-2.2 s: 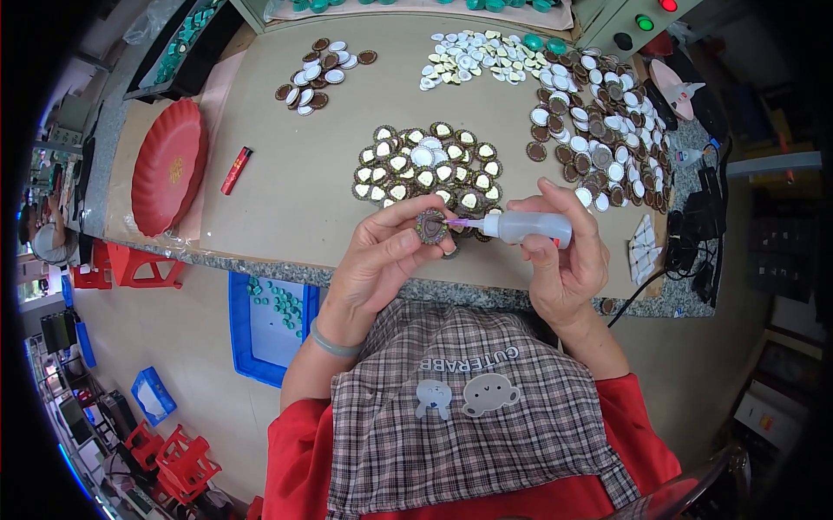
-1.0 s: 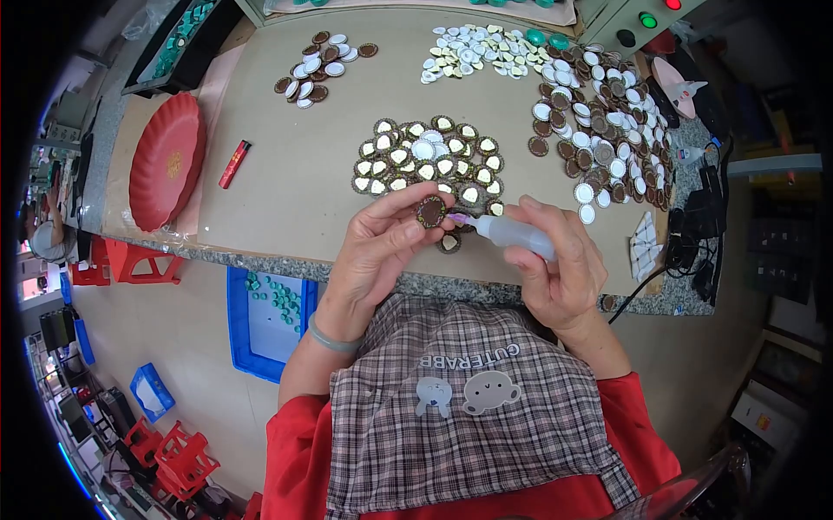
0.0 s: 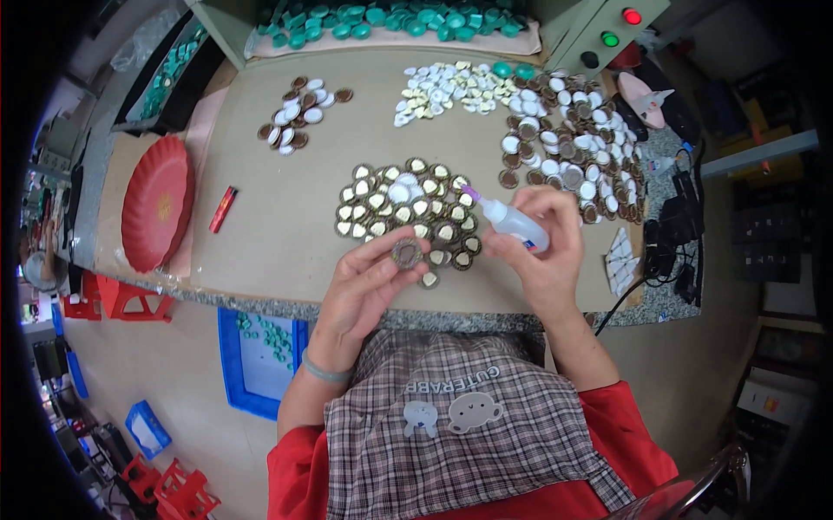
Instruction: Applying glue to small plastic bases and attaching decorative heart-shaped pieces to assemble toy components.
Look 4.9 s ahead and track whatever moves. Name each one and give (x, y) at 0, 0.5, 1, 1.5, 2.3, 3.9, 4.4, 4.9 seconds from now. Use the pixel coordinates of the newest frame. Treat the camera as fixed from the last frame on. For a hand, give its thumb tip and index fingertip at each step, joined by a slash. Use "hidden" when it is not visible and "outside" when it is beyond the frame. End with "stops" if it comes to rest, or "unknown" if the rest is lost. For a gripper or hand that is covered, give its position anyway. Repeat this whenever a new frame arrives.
glue bottle with purple nozzle: (512, 222) (551, 85) (500, 86) (522, 98) (529, 75) (552, 136) (492, 108) (518, 139)
round brown plastic base: (406, 253) (391, 255) (388, 253) (391, 253) (390, 255) (396, 255) (397, 260) (403, 260)
left hand: (392, 260)/(409, 229) (374, 262)/(392, 229) (372, 261)/(390, 228) (374, 261)/(392, 228) (374, 263)/(392, 231) (379, 263)/(397, 232) (381, 266)/(399, 235) (386, 266)/(403, 236)
right hand: (497, 238)/(520, 194) (530, 89)/(533, 83) (524, 91)/(504, 78) (527, 104)/(520, 98) (535, 96)/(526, 79) (537, 148)/(535, 119) (483, 125)/(484, 109) (505, 152)/(505, 137)

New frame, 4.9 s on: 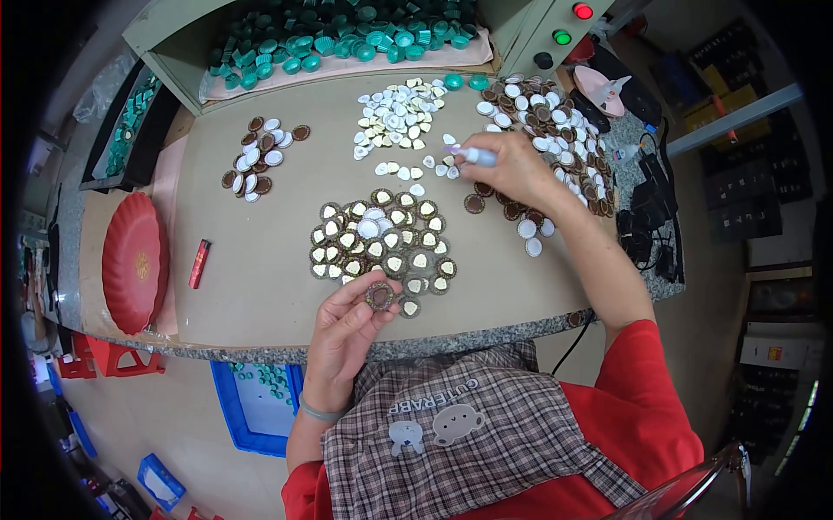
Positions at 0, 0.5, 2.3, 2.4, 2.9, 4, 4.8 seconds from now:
glue bottle with purple nozzle: (476, 156) (430, 178) (455, 275) (453, 276) (450, 289) (458, 303) (460, 286)
round brown plastic base: (380, 296) (377, 298) (420, 304) (418, 305) (416, 305) (425, 306) (425, 300)
left hand: (364, 306)/(376, 272) (362, 308)/(374, 273) (414, 319)/(415, 284) (416, 319)/(417, 284) (416, 317)/(418, 290) (416, 315)/(413, 304) (418, 312)/(414, 296)
right hand: (465, 171)/(463, 156) (426, 191)/(420, 178) (429, 299)/(438, 284) (428, 300)/(438, 286) (425, 303)/(433, 287) (430, 312)/(431, 302) (436, 297)/(430, 296)

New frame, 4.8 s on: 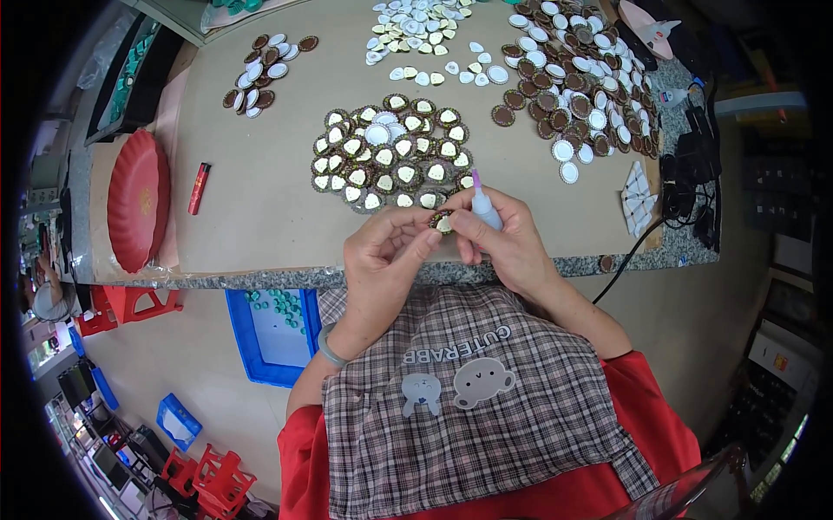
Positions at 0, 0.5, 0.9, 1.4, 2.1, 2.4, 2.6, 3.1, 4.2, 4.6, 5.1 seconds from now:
glue bottle with purple nozzle: (484, 207) (490, 195) (502, 202) (495, 208) (488, 196) (502, 187) (510, 176) (517, 176) (514, 214) (513, 215) (502, 223)
round brown plastic base: (442, 221) (394, 191) (384, 220) (384, 220) (384, 220) hidden hidden hidden hidden hidden hidden
round brown plastic base: hidden hidden hidden (240, 108) (332, 185) (386, 205) (396, 208) (407, 211) (421, 217) (420, 218) (415, 210)
gold heart-shaped piece: (444, 224) (397, 192) (384, 220) (384, 220) (384, 220) hidden hidden hidden hidden hidden hidden
left hand: (432, 234)/(429, 215) (387, 202)/(384, 185) (248, 122)/(242, 105) (246, 114)/(243, 97) (301, 199)/(336, 153) (353, 215)/(385, 172) (372, 217)/(396, 174) (389, 219)/(402, 172) (406, 231)/(417, 187) (407, 234)/(418, 189) (410, 228)/(408, 188)
right hand: (455, 217)/(448, 216) (453, 203)/(452, 168) (470, 206)/(466, 191) (463, 212)/(461, 199) (488, 204)/(480, 177) (494, 194)/(491, 162) (501, 182)/(512, 143) (508, 182)/(524, 145) (524, 228)/(535, 161) (519, 234)/(533, 165) (489, 238)/(518, 184)

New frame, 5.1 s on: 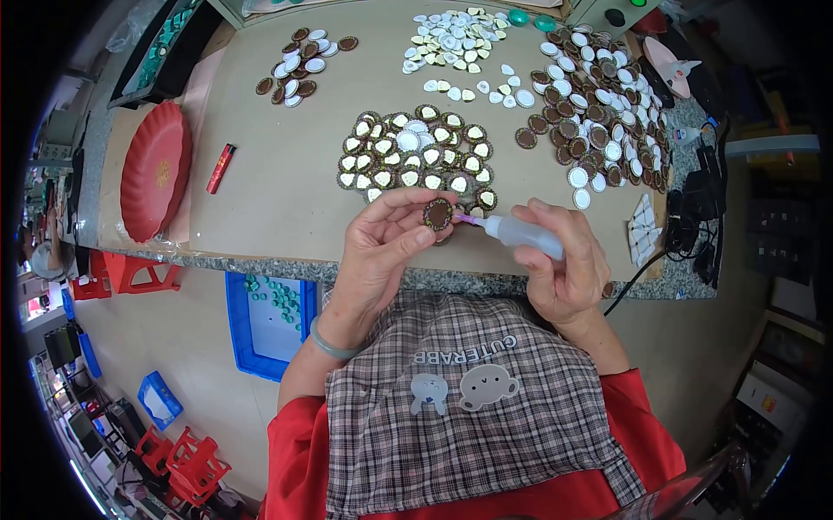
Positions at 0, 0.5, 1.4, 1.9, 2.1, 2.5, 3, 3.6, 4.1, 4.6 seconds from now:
glue bottle with purple nozzle: (521, 234) (519, 234) (577, 173) (561, 98) (527, 99) (525, 105) (522, 108) (542, 191) (529, 212) (510, 210)
round brown plastic base: (439, 214) (443, 214) (433, 215) (432, 216) (429, 217) (429, 219) (428, 223) (445, 227) (452, 229) (460, 235)
gold heart-shaped piece: hidden hidden hidden hidden hidden hidden hidden (501, 199) (480, 228) (460, 237)
left hand: (432, 231)/(434, 193) (431, 228)/(436, 188) (422, 226)/(430, 191) (421, 228)/(426, 190) (417, 228)/(426, 194) (417, 230)/(425, 195) (415, 231)/(426, 198) (431, 236)/(448, 200) (439, 236)/(452, 204) (450, 249)/(455, 213)
right hand: (507, 247)/(540, 199) (508, 244)/(536, 197) (560, 182)/(574, 154) (542, 102)/(549, 91) (523, 107)/(524, 94) (522, 117)/(518, 101) (507, 113)/(502, 104) (507, 199)/(498, 192) (493, 222)/(488, 213) (470, 234)/(481, 214)

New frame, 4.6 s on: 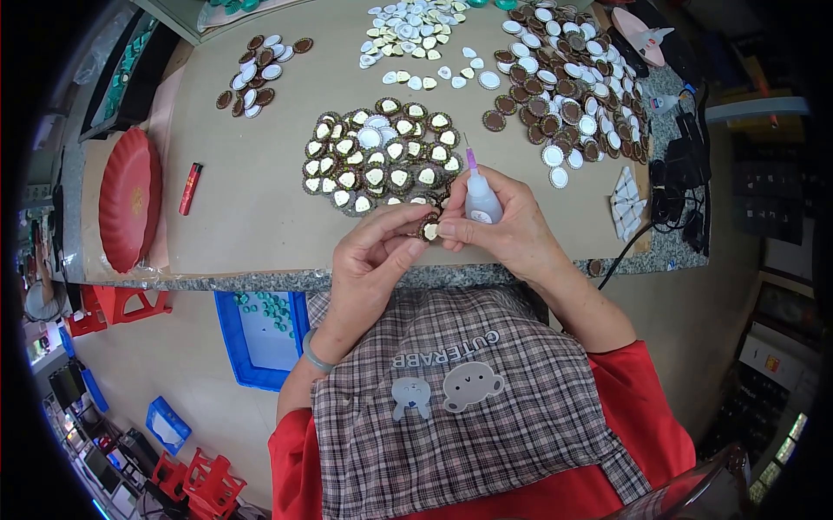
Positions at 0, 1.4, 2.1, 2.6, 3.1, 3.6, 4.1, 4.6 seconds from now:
glue bottle with purple nozzle: (480, 198) (481, 237) (488, 234) (484, 244) (477, 259) (481, 226) (480, 242) (481, 217)
round brown plastic base: (431, 230) (432, 240) (436, 236) (436, 244) (428, 248) (431, 233) (435, 240) (346, 182)
gold heart-shaped piece: (431, 231) (433, 241) (437, 237) (437, 245) (435, 240) (432, 234) (435, 243) (343, 186)
left hand: (422, 245)/(424, 207) (429, 244)/(432, 222) (428, 247)/(430, 227) (430, 251)/(427, 233) (430, 251)/(427, 239) (419, 239)/(420, 223) (426, 247)/(423, 239) (334, 191)/(338, 176)
right hand: (440, 227)/(451, 206) (445, 243)/(449, 237) (448, 242)/(451, 239) (446, 249)/(452, 248) (435, 265)/(448, 248) (445, 241)/(446, 234) (441, 247)/(453, 243) (442, 230)/(439, 207)

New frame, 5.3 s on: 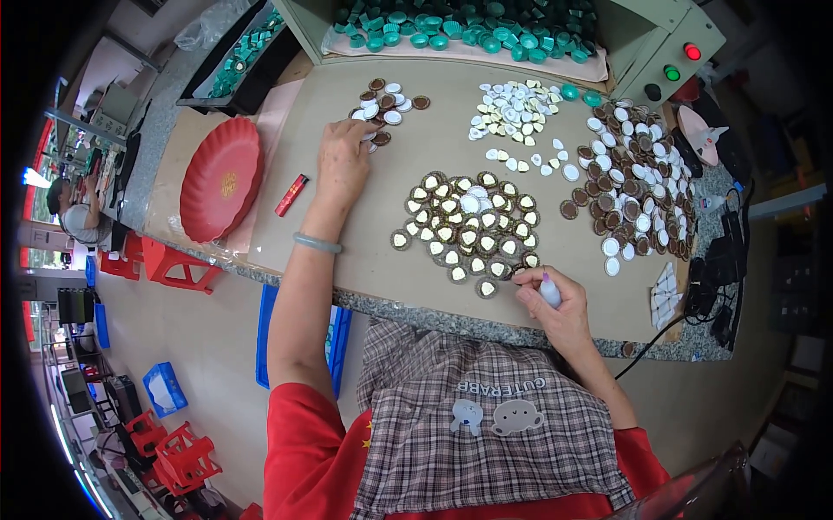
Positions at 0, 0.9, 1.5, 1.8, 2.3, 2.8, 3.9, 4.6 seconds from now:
glue bottle with purple nozzle: (549, 290) (564, 271) (572, 284) (567, 287) (565, 289) (560, 293) (557, 292) (592, 200)
round brown plastic base: (370, 135) (475, 261) (493, 274) (494, 274) (494, 273) (491, 268) (489, 269) (483, 268)
left hand: (364, 142)/(371, 126) (451, 264)/(478, 232) (477, 275)/(497, 250) unknown
right hand: (520, 292)/(520, 281) (553, 281)/(560, 249) (568, 292)/(589, 251) (559, 298)/(587, 256) (553, 298)/(583, 259) (545, 303)/(577, 266) (544, 302)/(574, 268) (573, 205)/(584, 195)

